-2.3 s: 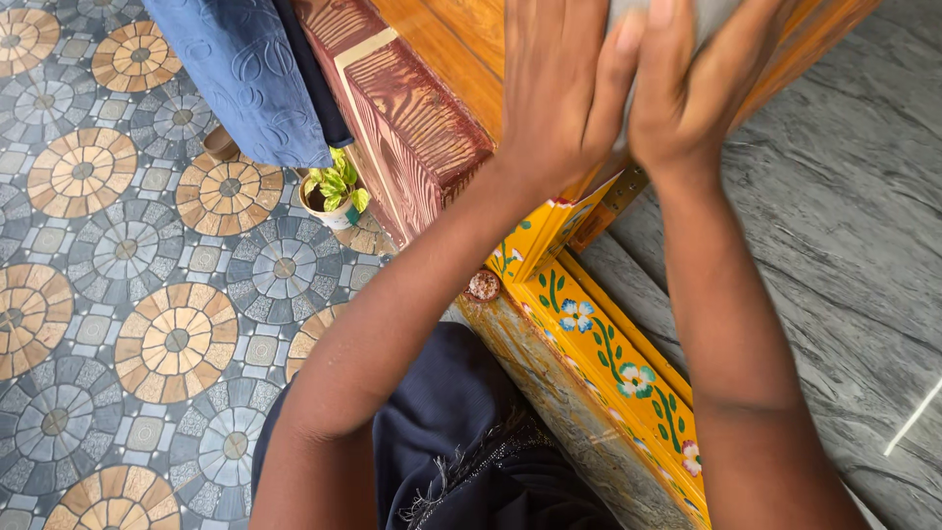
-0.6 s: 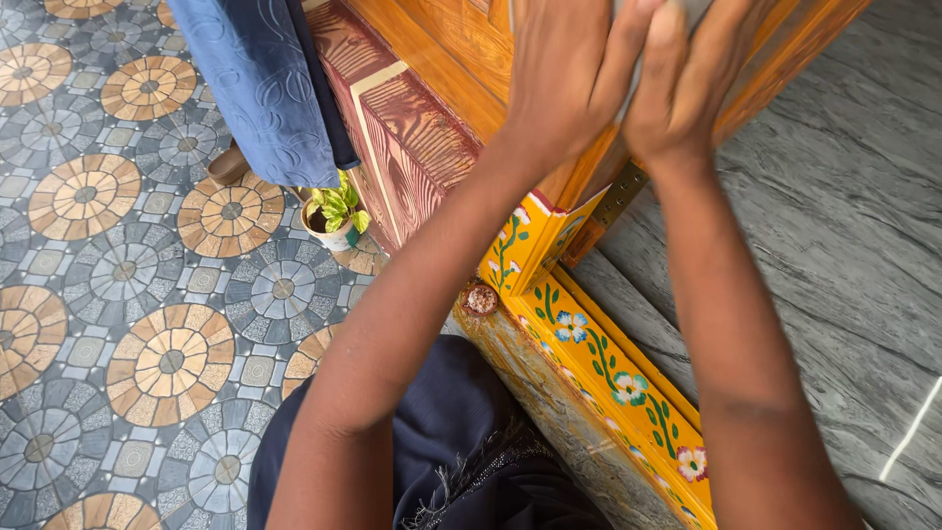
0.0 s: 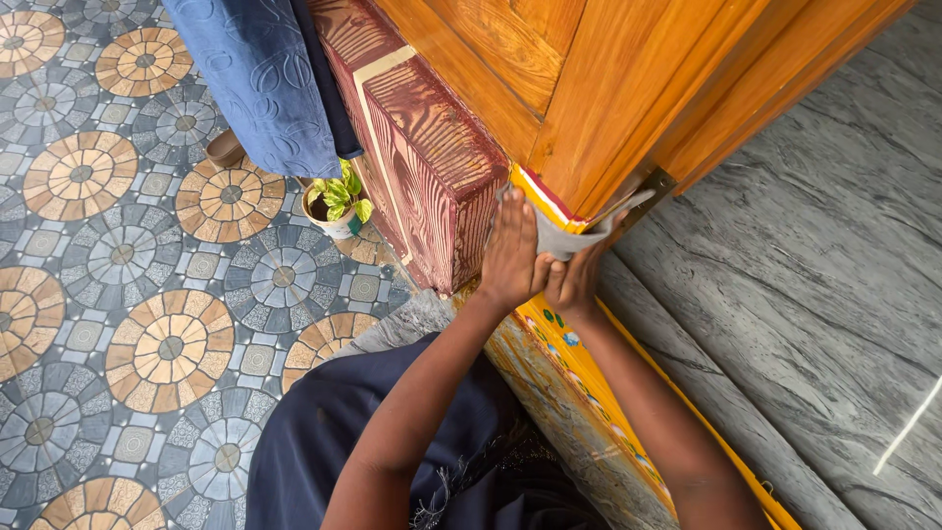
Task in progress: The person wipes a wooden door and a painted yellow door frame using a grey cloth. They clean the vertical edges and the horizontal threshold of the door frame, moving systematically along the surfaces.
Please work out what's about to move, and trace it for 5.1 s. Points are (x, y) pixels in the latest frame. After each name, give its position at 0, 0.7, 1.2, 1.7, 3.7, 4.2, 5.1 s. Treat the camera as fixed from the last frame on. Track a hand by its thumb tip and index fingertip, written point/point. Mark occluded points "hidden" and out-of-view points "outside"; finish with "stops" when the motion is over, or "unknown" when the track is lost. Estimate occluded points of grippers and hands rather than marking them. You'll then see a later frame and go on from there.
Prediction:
grey cloth: (559, 236) (571, 221) (600, 123) outside (679, 20) (571, 213) (670, 9)
left hand: (551, 252)/(525, 200) (570, 247)/(537, 186) unknown
right hand: (558, 261)/(610, 217) (574, 257)/(594, 207) outside outside (729, 19)/outside (598, 225)/(654, 170) (728, 22)/outside

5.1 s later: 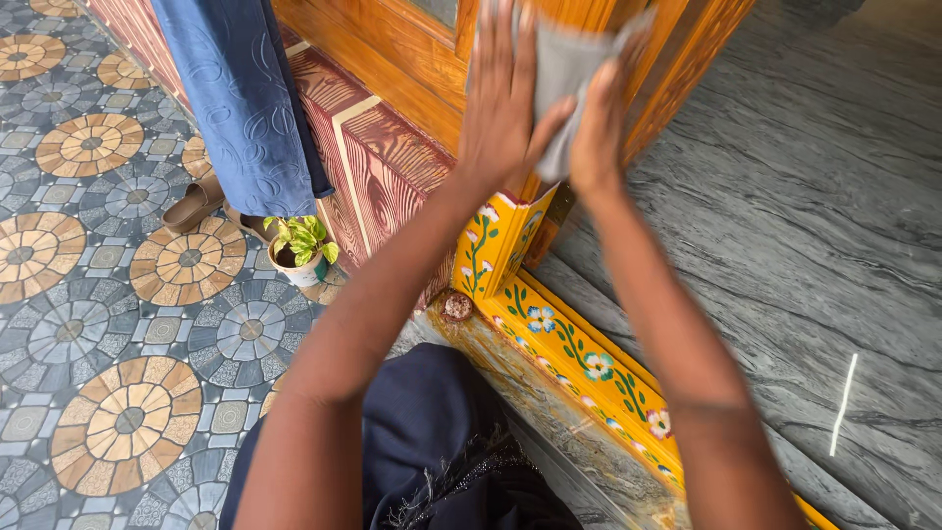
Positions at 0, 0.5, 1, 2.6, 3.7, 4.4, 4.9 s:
grey cloth: (567, 74) (581, 32) outside outside (474, 320) (611, 419) (505, 322)
left hand: (572, 100)/(525, 24) outside (611, 4)/outside outside (470, 332)/(459, 294) (602, 423)/(605, 378) (484, 332)/(490, 294)

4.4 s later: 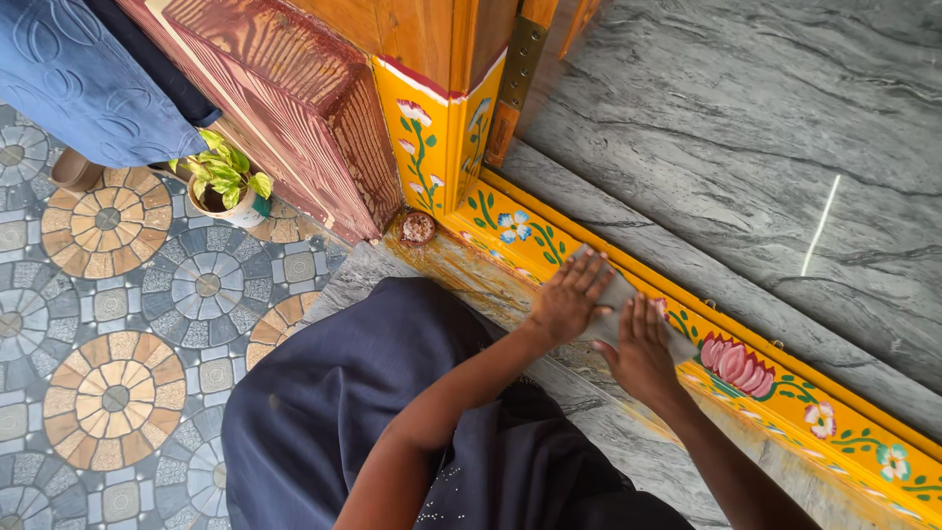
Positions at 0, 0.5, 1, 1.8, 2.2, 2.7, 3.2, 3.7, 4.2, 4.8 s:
grey cloth: (618, 305) (498, 230) (668, 325) (545, 214) (599, 262) (528, 223) (518, 212) (681, 331) (539, 240) (511, 236)
left hand: (610, 310)/(608, 266) (479, 244)/(477, 203) (643, 349)/(660, 308) (559, 231)/(537, 194) (607, 284)/(584, 239) (551, 251)/(523, 209) (537, 249)/(512, 204) (645, 347)/(671, 322) (514, 251)/(522, 226) (486, 249)/(499, 216)
right hand: (597, 337)/(629, 295) (483, 254)/(497, 199) (660, 363)/(672, 310) (548, 240)/(542, 203) (608, 260)/(597, 243) (541, 210)/(528, 202) (522, 214)/(523, 190) (683, 366)/(693, 321) (528, 272)/(549, 227) (520, 272)/(520, 225)

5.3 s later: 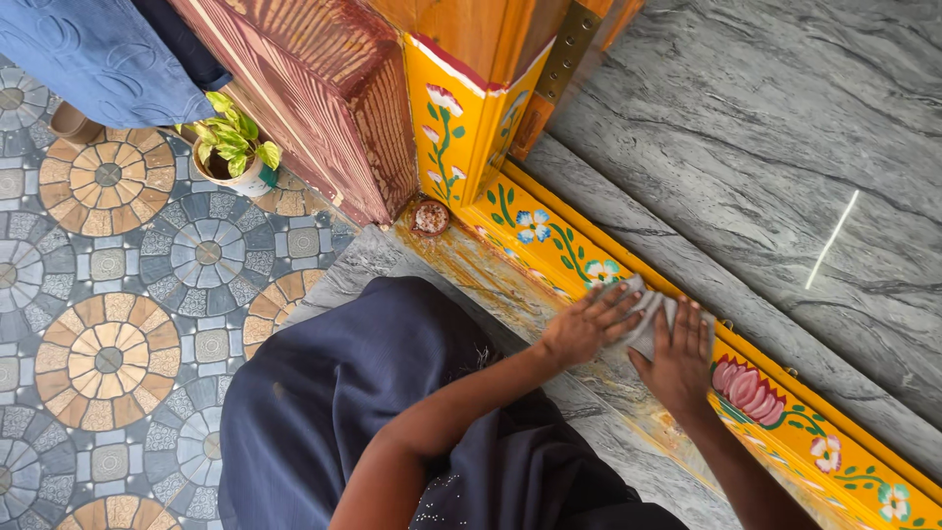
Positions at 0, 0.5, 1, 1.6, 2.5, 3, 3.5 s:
grey cloth: (651, 319) (496, 213) (571, 281) (601, 291) (585, 153) outside (499, 113)
left hand: (613, 333)/(642, 306) (486, 244)/(494, 207) (535, 290)/(556, 256) (574, 313)/(573, 287) unknown
right hand: (625, 347)/(658, 305) (490, 255)/(507, 188) (574, 321)/(594, 267) (581, 327)/(624, 280) unknown

